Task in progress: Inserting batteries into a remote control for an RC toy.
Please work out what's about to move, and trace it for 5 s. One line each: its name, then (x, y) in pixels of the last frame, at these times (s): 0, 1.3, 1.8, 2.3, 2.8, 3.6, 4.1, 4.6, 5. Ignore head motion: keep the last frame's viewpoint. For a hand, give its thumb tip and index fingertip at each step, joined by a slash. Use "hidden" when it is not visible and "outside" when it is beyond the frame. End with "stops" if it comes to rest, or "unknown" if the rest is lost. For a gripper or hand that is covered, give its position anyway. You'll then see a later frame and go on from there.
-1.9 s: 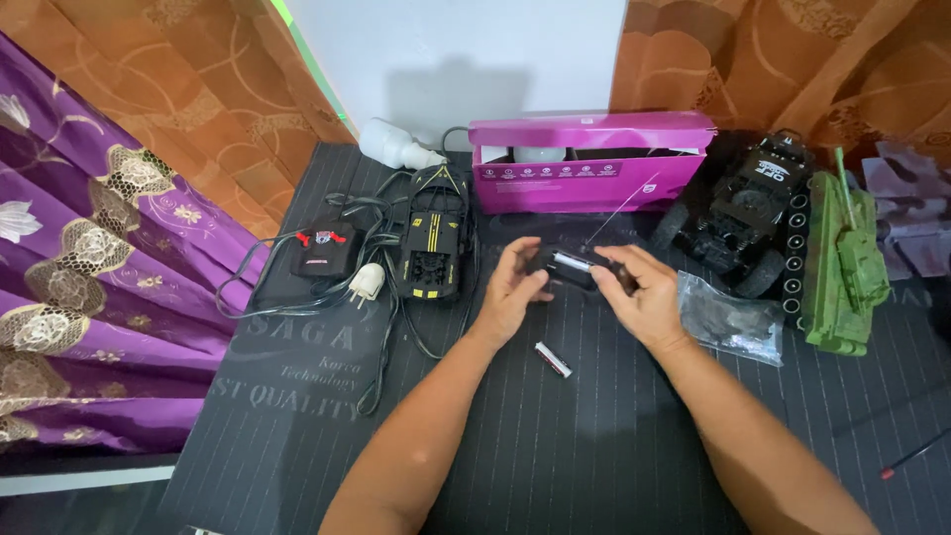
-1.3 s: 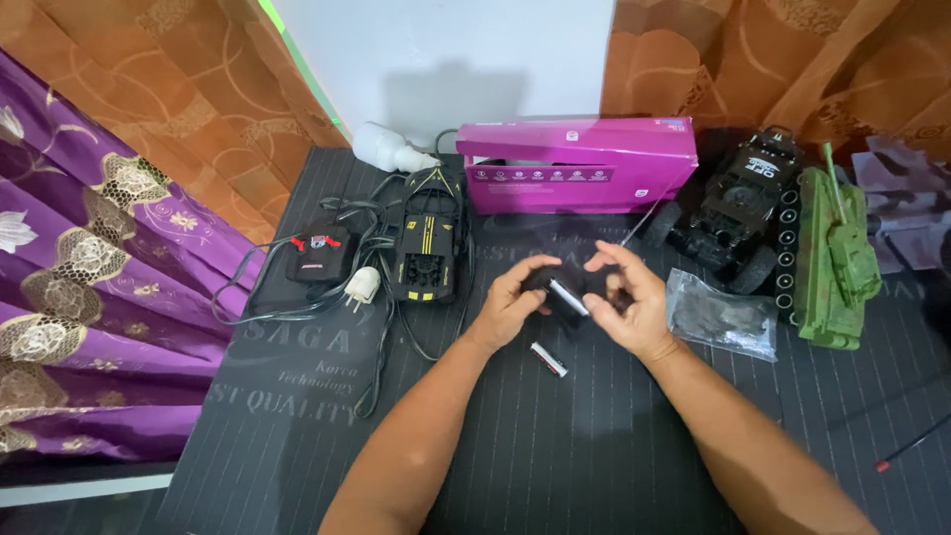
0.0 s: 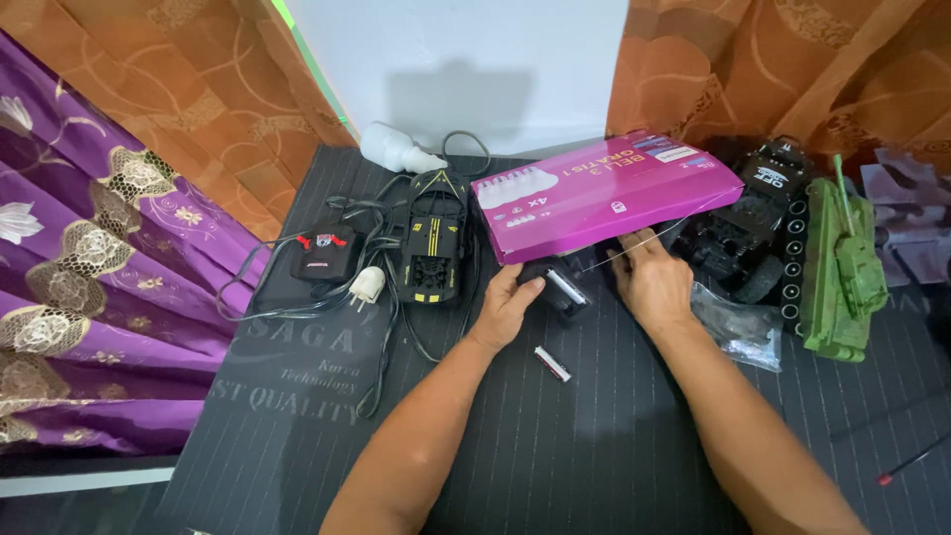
black remote control with wire antenna: (562, 288) (566, 282) (579, 286) (580, 285) (587, 290) (532, 265) (537, 267) (535, 263) (550, 264)
magenta cardboard box: (603, 196) (582, 167) (581, 168) (581, 168) (581, 168) (579, 152) (580, 144) stops
white and red AA battery: (566, 287) (575, 288) (588, 293) (590, 291) (596, 295) (532, 273) (540, 274) (541, 265) (554, 259)
left hand: (539, 281)/(543, 253) (551, 289)/(551, 250) (562, 294)/(564, 253) (565, 292)/(565, 250) (570, 296)/(573, 256) (502, 267)/(501, 238) (510, 269)/(508, 240) (515, 265)/(511, 235) (529, 268)/(520, 241)
right hand: (613, 256)/(621, 235) (626, 211)/(625, 185) (679, 195)/(704, 168) (677, 172)/(690, 153) (719, 158)/(718, 150) (562, 229)/(551, 185) (526, 227)/(525, 176) (561, 244)/(564, 216) (577, 283)/(586, 248)

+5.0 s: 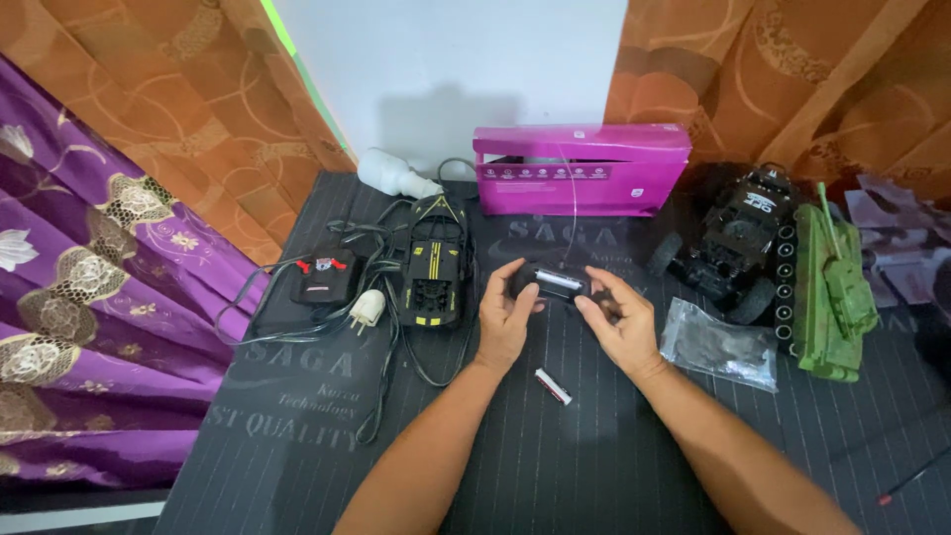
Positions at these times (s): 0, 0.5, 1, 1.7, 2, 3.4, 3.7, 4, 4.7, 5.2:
black remote control with wire antenna: (554, 284) (559, 288) (560, 292) (556, 294) (554, 296) (559, 299) stops
white and red AA battery: (559, 279) (562, 283) (565, 286) (561, 292) stops
left hand: (534, 288)/(525, 262) (552, 300)/(541, 262) (552, 298)/(546, 265) (552, 295)/(545, 271) (548, 294)/(541, 274) (558, 303)/(553, 280) (557, 305)/(550, 278) (567, 316)/(553, 281) (561, 307)/(554, 287) (549, 302)/(553, 283)
right hand: (581, 303)/(590, 269) (589, 300)/(593, 273) (589, 308)/(590, 274) (583, 314)/(585, 278) (579, 316)/(582, 279) (580, 303)/(577, 281) (582, 309)/(578, 277) (583, 307)/(579, 278) (580, 309)/(573, 285) (582, 305)/(575, 287)

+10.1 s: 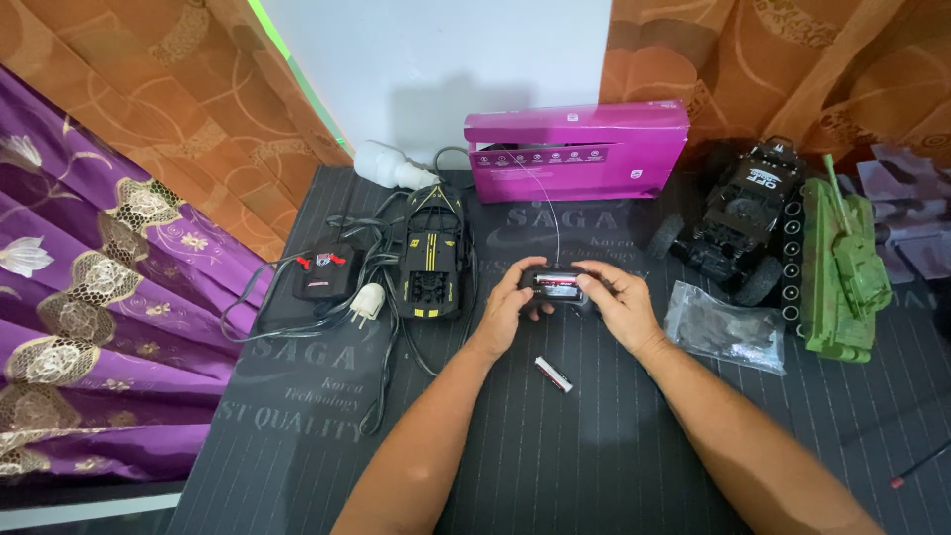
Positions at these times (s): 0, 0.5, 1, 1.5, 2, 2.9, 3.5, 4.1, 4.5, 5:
black remote control with wire antenna: (556, 284) (554, 275) (558, 277) (557, 275) (552, 277) (557, 276) (551, 284) (537, 266) stops
white and red AA battery: (557, 279) (555, 269) (560, 279) (557, 271) (551, 270) (558, 270) (551, 278) (537, 260) stops
white and red AA battery: (553, 373) (553, 373) (553, 373) (553, 373) (553, 373) (553, 373) (553, 373) (553, 373) (539, 350) (569, 300)
small black battery cover: hidden hidden hidden hidden hidden hidden hidden (587, 325) (561, 354) (594, 314)
left hand: (526, 293)/(543, 262) (523, 280)/(532, 249) (528, 295)/(540, 259) (523, 282)/(535, 248) (516, 278)/(529, 247) (526, 283)/(535, 249) (531, 287)/(530, 256) (511, 276)/(514, 246) stops
right hand: (581, 282)/(575, 267) (580, 285)/(576, 260) (585, 291)/(580, 260) (584, 288)/(581, 258) (602, 280)/(598, 249) (585, 282)/(581, 258) (574, 292)/(578, 265) (565, 312)/(563, 297) (550, 369)/(530, 341) (564, 315)/(559, 287)

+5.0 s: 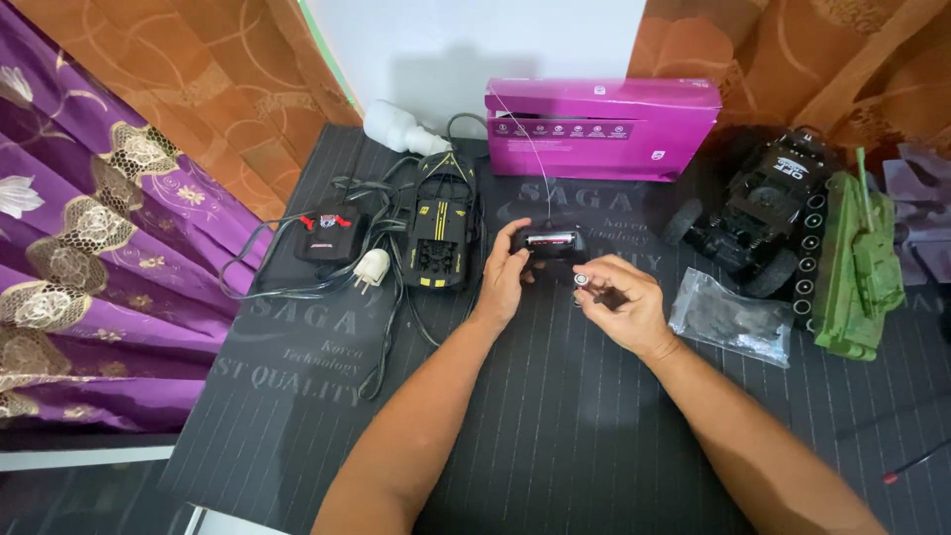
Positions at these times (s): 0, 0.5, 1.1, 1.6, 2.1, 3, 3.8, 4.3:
white and red AA battery: (582, 281) (573, 303) (573, 263) (572, 263) (564, 262) (560, 261) stops
left hand: (523, 252)/(528, 221) (522, 251)/(527, 221) (527, 255)/(538, 226) (531, 257)/(542, 228) (530, 257)/(542, 226) (532, 263)/(543, 227) (564, 274)/(547, 233) (562, 270)/(544, 234)
right hand: (577, 296)/(574, 267) (570, 306)/(566, 286) (588, 277)/(592, 265) (585, 275)/(596, 261) (583, 274)/(591, 257) (584, 270)/(587, 263) (579, 272)/(583, 269) (574, 275)/(582, 272)

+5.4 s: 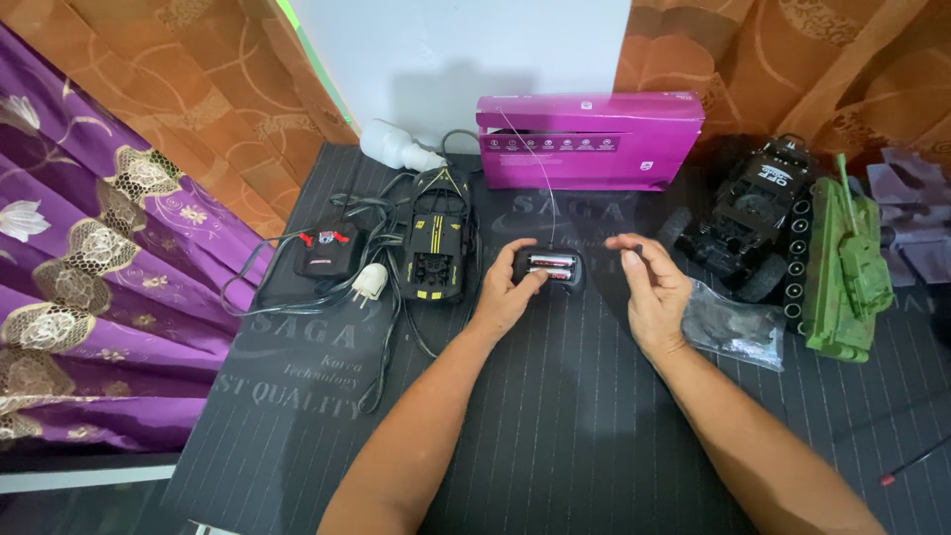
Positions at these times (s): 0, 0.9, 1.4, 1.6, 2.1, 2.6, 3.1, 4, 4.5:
black remote control with wire antenna: (550, 267) (554, 274) (559, 277) (561, 277) (569, 284) (567, 282) (565, 276) stops
white and red AA battery: (551, 260) (558, 266) (560, 269) (561, 268) (569, 276) (568, 276) stops
white and red AA battery: (554, 273) (555, 278) (560, 284) stops
left hand: (545, 273)/(537, 242) (553, 287)/(544, 247) (549, 276)/(548, 248) (550, 275)/(549, 251) (556, 282)/(561, 263) (552, 277)/(558, 261) (541, 283)/(556, 254) (555, 290)/(558, 259) (545, 285)/(554, 256)
right hand: (626, 256)/(621, 238) (590, 280)/(592, 269) (582, 274)/(587, 246) (574, 280)/(572, 254) (578, 285)/(575, 265) (583, 281)/(574, 263) (575, 295)/(568, 256) (577, 296)/(568, 263) (580, 290)/(572, 255)

